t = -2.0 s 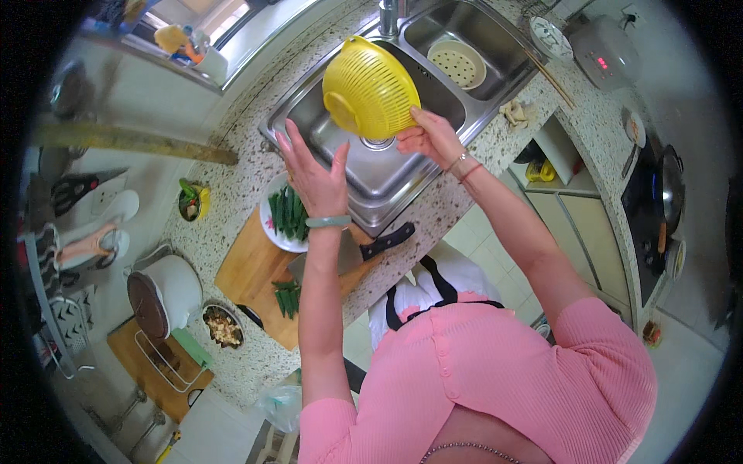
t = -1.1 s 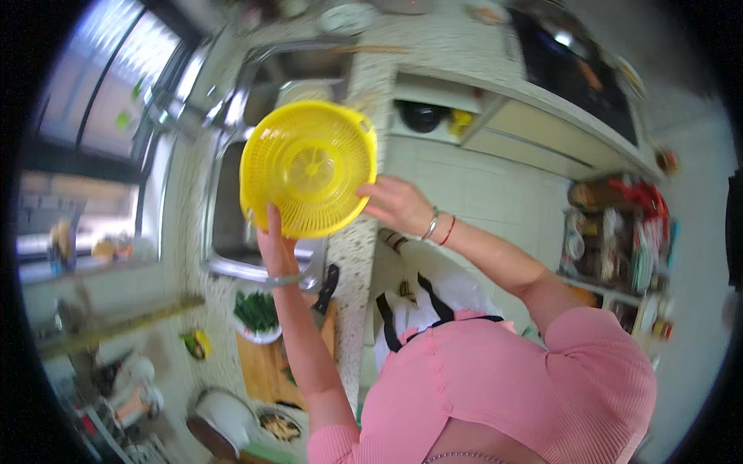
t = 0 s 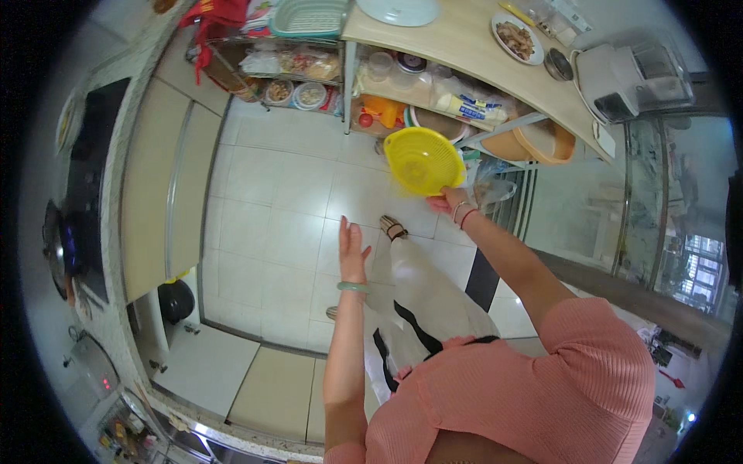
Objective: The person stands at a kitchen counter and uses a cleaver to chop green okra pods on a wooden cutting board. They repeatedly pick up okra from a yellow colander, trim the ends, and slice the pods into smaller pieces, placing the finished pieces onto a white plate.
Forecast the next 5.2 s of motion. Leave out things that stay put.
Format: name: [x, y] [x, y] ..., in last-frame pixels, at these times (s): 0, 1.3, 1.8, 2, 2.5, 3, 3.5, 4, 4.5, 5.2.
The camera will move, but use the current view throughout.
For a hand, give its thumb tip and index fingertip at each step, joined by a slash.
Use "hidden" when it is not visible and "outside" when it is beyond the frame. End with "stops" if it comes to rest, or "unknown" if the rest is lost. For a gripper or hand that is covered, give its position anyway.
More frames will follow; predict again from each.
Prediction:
yellow plastic colander: [424, 160] [413, 237] hidden hidden hidden hidden hidden hidden hidden hidden
left hand: [354, 227]/[341, 219] [227, 408]/[243, 406] outside outside outside outside [341, 461]/[342, 463] [324, 462]/[327, 463] [324, 460]/[327, 462] outside
right hand: [439, 186]/[434, 187] [230, 372]/[236, 373] outside outside/[258, 462] [240, 446]/[237, 449] [289, 451]/[294, 461] [285, 457]/[289, 463] [291, 462]/[287, 457] [292, 460]/[289, 454] [293, 457]/[287, 450]

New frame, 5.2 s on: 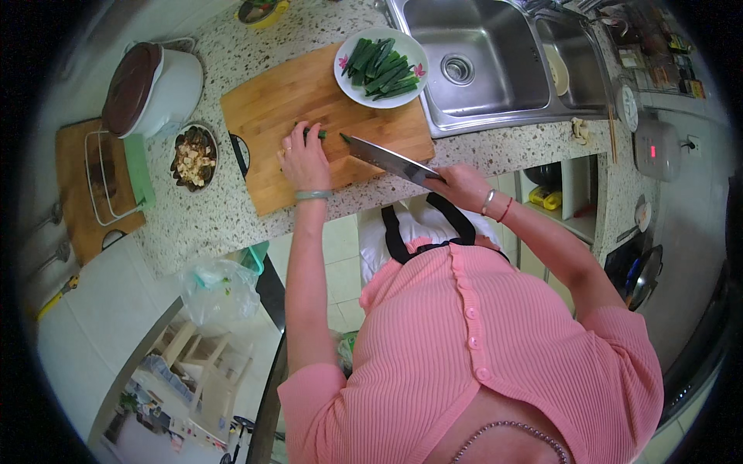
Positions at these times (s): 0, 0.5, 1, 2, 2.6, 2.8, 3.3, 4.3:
cleaver with black handle: [392, 161] [404, 151] [398, 156] [405, 149] [391, 159] [388, 159] [391, 165] [385, 158]
green okra pod: [316, 133] [351, 141] [348, 138] [363, 125] stops
green okra pod: [309, 158] [309, 158] [309, 158] [338, 154] [344, 150] [344, 149] [345, 134] [345, 134]
green okra pod: [303, 153] [303, 153] [303, 153] [303, 153] [303, 153] [303, 153] [306, 149] [342, 154]
left hand: [319, 139]/[316, 126] [365, 160]/[358, 149] [360, 155]/[353, 155] [340, 160]/[338, 152] [350, 160]/[344, 160] [352, 160]/[345, 161] [316, 153]/[305, 145] [351, 162]/[344, 162]

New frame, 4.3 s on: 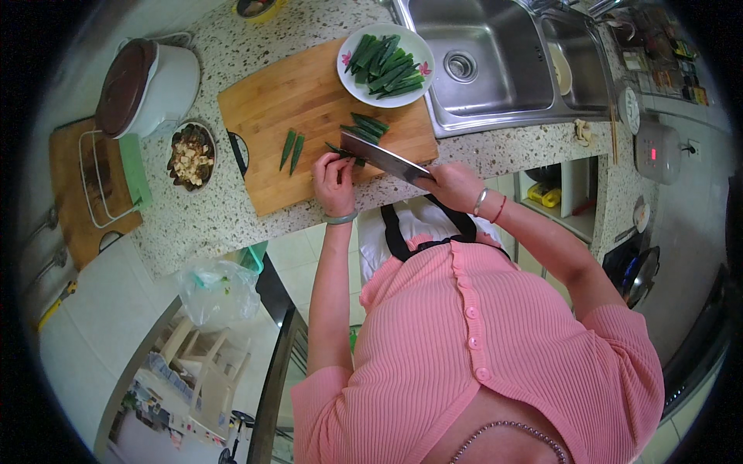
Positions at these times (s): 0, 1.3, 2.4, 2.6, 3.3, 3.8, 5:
cleaver with black handle: [388, 159] [389, 160] [448, 146] [436, 150] [409, 155] [455, 110] [416, 137]
green okra pod: [344, 153] [360, 135] hidden hidden hidden hidden hidden
green okra pod: [296, 153] [344, 154] hidden hidden hidden hidden hidden
green okra pod: [287, 148] [287, 148] [287, 148] [287, 148] [287, 148] [287, 148] [361, 144]
left hand: [352, 161]/[345, 161] [348, 161]/[343, 159] [385, 140]/[378, 122] [380, 150]/[365, 130] [374, 136]/[351, 114] [377, 86]/[364, 64] [360, 150]/[361, 142]
right hand: [418, 182]/[429, 182] [422, 180]/[422, 174] [464, 170]/[476, 185] [453, 172]/[468, 188] [427, 177]/[440, 190] [462, 140]/[467, 160] [446, 168]/[453, 175]

